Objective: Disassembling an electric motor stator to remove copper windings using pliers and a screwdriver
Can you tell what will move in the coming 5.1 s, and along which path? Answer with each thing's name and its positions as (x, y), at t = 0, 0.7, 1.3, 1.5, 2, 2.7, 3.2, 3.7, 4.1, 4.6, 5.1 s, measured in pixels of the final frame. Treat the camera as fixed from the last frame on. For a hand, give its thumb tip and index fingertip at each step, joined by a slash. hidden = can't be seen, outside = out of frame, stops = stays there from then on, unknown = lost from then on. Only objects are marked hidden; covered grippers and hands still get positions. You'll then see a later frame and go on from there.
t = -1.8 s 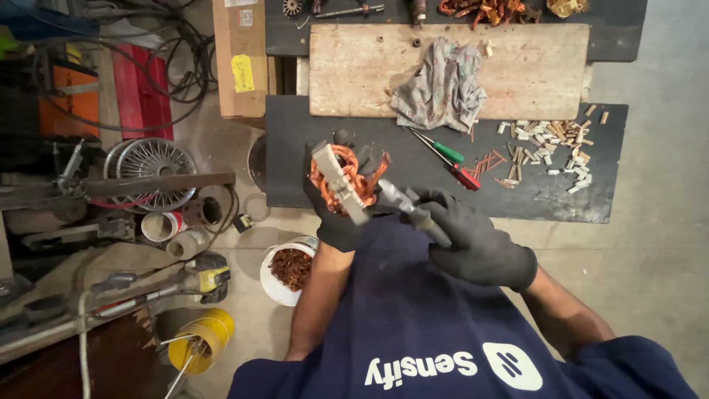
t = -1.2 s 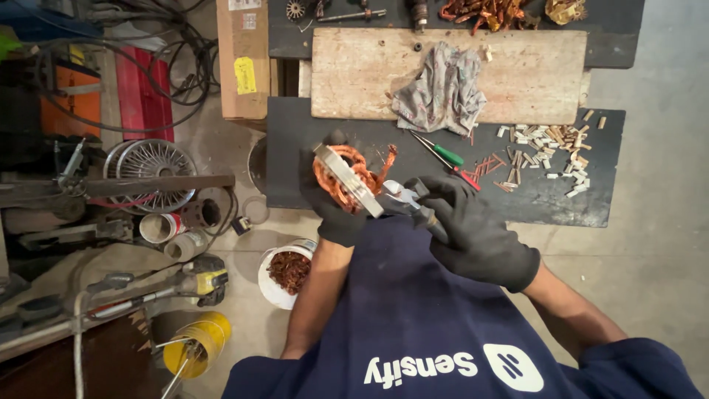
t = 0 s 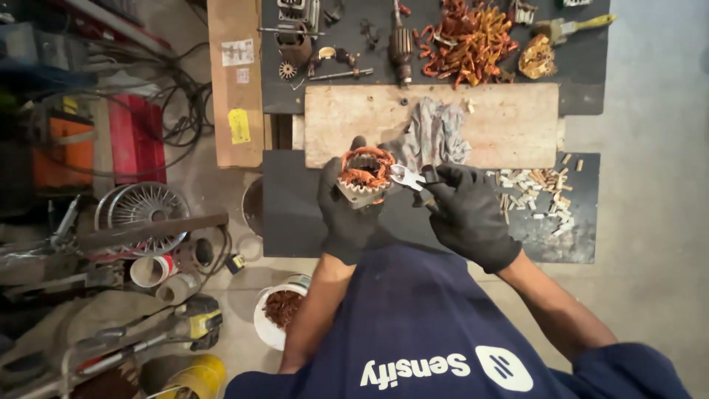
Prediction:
square motor stator with copper windings: (364, 176) (357, 214) (361, 189) (361, 181) (332, 203) (358, 202) (376, 226) (368, 230) (364, 240) (366, 248) (367, 238)
cutting pliers with dark and yellow handles: (425, 186) (417, 234) (419, 224) (433, 217) (489, 82) (482, 189) (466, 240) (451, 256) (449, 258) (451, 266) (437, 259)
small bundle of copper wire: (390, 168) (389, 206) (393, 174) (410, 166) (498, 43) hidden hidden hidden hidden hidden hidden
left hand: (333, 161)/(356, 147) (336, 201)/(327, 172) (347, 175)/(351, 154) (338, 170)/(345, 151) (303, 191)/(322, 177) (314, 199)/(340, 187) (327, 214)/(371, 198) (327, 234)/(351, 214) (359, 248)/(329, 232) (380, 301)/(322, 234) (389, 282)/(329, 218)
right hand: (433, 211)/(426, 187) (414, 271)/(409, 260) (430, 256)/(408, 226) (438, 245)/(438, 228) (489, 97)/(472, 77) (472, 214)/(461, 191) (466, 269)/(461, 259) (453, 286)/(440, 271) (453, 289)/(437, 273) (455, 294)/(440, 282) (461, 292)/(451, 275)

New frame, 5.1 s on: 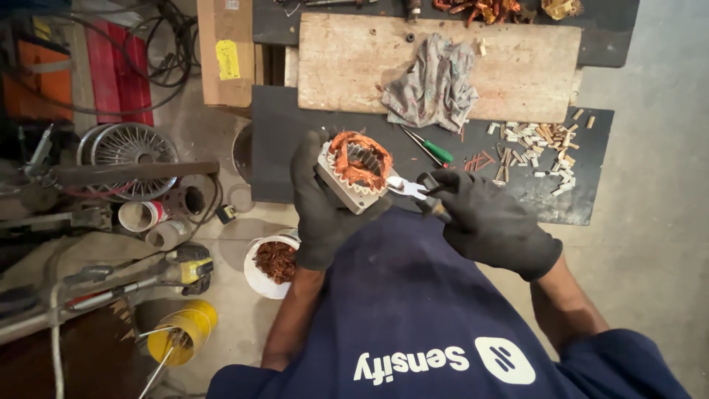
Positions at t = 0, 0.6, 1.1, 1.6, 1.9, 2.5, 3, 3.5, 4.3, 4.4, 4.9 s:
square motor stator with copper windings: (356, 168) (351, 142) (345, 161) (341, 175) (339, 180) (335, 179) (334, 177) (322, 179) (332, 169) (332, 175) (334, 182)
cutting pliers with dark and yellow handles: (430, 197) (411, 169) (386, 176) (375, 193) (375, 198) (376, 191) (381, 192) (381, 182) stops
left hand: (377, 217)/(316, 144) (368, 172)/(321, 123) (357, 166)/(326, 142) (323, 141)/(322, 146) (330, 163)/(317, 154) (315, 152)/(316, 153) (315, 148)/(321, 152) (301, 147)/(298, 145) (324, 126)/(327, 138) (318, 140)/(322, 150) (337, 170)/(324, 165)
right hand: (452, 232)/(443, 214) (415, 188)/(416, 178) (383, 183)/(393, 169) (377, 193)/(391, 168) (371, 194)/(386, 171) (386, 187)/(383, 171) (377, 193)/(377, 172) (372, 194)/(375, 161) (373, 187)/(373, 179) (382, 182)/(378, 171) (375, 186)/(380, 172)

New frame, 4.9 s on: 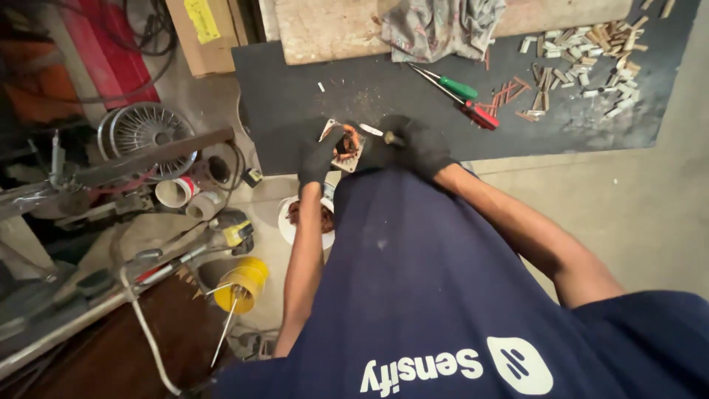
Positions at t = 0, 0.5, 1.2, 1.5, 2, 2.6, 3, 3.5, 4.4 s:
square motor stator with copper windings: (342, 145) (338, 150) (347, 178) (356, 194) (363, 194) (363, 187) (348, 175) (352, 155) (350, 141)
cutting pliers with dark and yellow handles: (390, 137) (456, 141) (445, 212) (459, 208) (466, 215) (458, 202) (458, 188) (451, 172) (456, 105)
left hand: (343, 132)/(329, 128) (332, 158)/(322, 134) (353, 192)/(310, 146) (354, 218)/(318, 159) (358, 221)/(329, 160) (383, 205)/(337, 152) (378, 175)/(341, 136) (358, 181)/(336, 137) (320, 151)/(323, 129)
right hand: (386, 148)/(390, 129) (441, 172)/(440, 147) (483, 256)/(438, 219) (496, 242)/(460, 222) (497, 242)/(481, 248) (468, 232)/(456, 222) (466, 210)/(455, 176) (470, 199)/(465, 142) (515, 85)/(449, 91)

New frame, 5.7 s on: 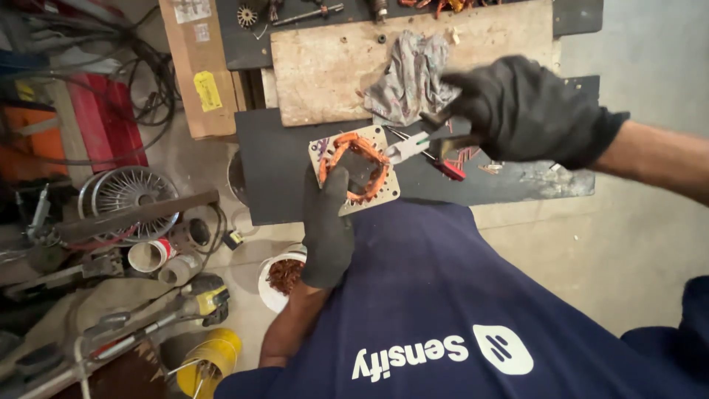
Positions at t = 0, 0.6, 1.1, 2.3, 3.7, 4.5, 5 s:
square motor stator with copper windings: (354, 168) (351, 166) (355, 171) (363, 166) (353, 183) (350, 168) (364, 191)
cutting pliers with dark and yellow handles: (436, 134) (435, 129) (437, 127) (453, 127) (417, 159) (440, 135) (456, 168)
left hand: (335, 173)/(344, 164) (335, 171)/(340, 153) (337, 172)/(351, 182) (352, 172)/(333, 144) (393, 190)/(335, 165) (348, 167)/(322, 149) (335, 191)/(361, 165)
right hand: (450, 129)/(449, 102) (451, 116)/(466, 92) (447, 106)/(445, 53) (474, 128)/(471, 110) (418, 169)/(434, 128) (462, 152)/(447, 128) (477, 141)/(456, 133)

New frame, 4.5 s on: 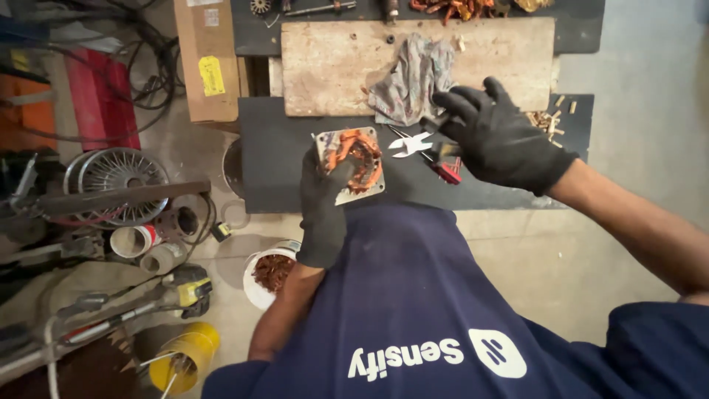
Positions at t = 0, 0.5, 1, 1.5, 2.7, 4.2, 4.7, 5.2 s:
square motor stator with copper windings: (350, 163) (363, 184) (362, 184) (361, 175) (343, 154) (330, 183) stops
cutting pliers with dark and yellow handles: (439, 139) (453, 169) (451, 164) (448, 153) (407, 154) (371, 203) (374, 187) (368, 193)
left hand: (348, 161)/(324, 142) (335, 182)/(361, 159) (337, 190)/(341, 199) (347, 183)/(349, 176) (338, 140)/(319, 132) (327, 158)/(313, 156) (328, 165)/(314, 162) (331, 174)/(304, 175)
right hand: (458, 156)/(447, 132) (475, 144)/(456, 135) (463, 167)/(461, 136) (457, 151)/(456, 137) (405, 163)/(407, 152) (362, 206)/(383, 190) (363, 193)/(383, 175) (378, 185)/(378, 170)

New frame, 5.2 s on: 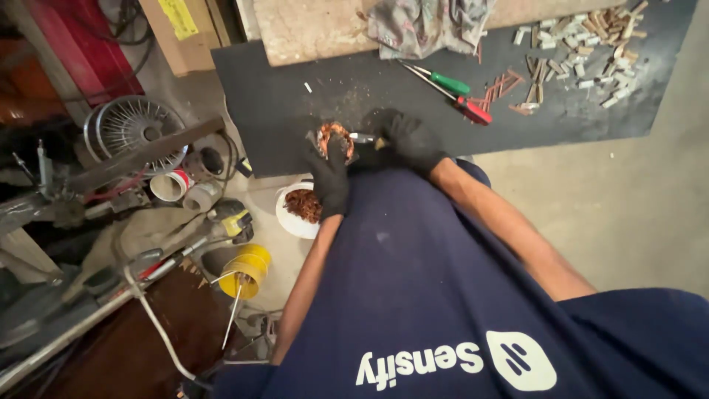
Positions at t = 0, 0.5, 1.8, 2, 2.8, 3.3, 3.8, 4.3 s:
square motor stator with copper windings: (335, 144) (334, 134) (315, 136) (318, 137) (307, 137) (305, 127) (313, 111) (332, 110)
cutting pliers with dark and yellow handles: (380, 142) (381, 131) (359, 140) (364, 134) (371, 104) (375, 94) (382, 99) (384, 98)
left hand: (333, 135)/(305, 134) (334, 136)/(306, 137) (305, 146)/(292, 138) (312, 157)/(299, 131) (306, 145)/(273, 131) (305, 150)/(281, 109) (327, 128)/(291, 103) (351, 128)/(321, 102)
right hand: (391, 130)/(389, 114) (373, 139)/(381, 115) (366, 151)/(357, 129) (362, 148)/(361, 121) (371, 124)/(375, 86) (380, 109)/(386, 89) (384, 109)/(381, 95) (386, 110)/(401, 115)

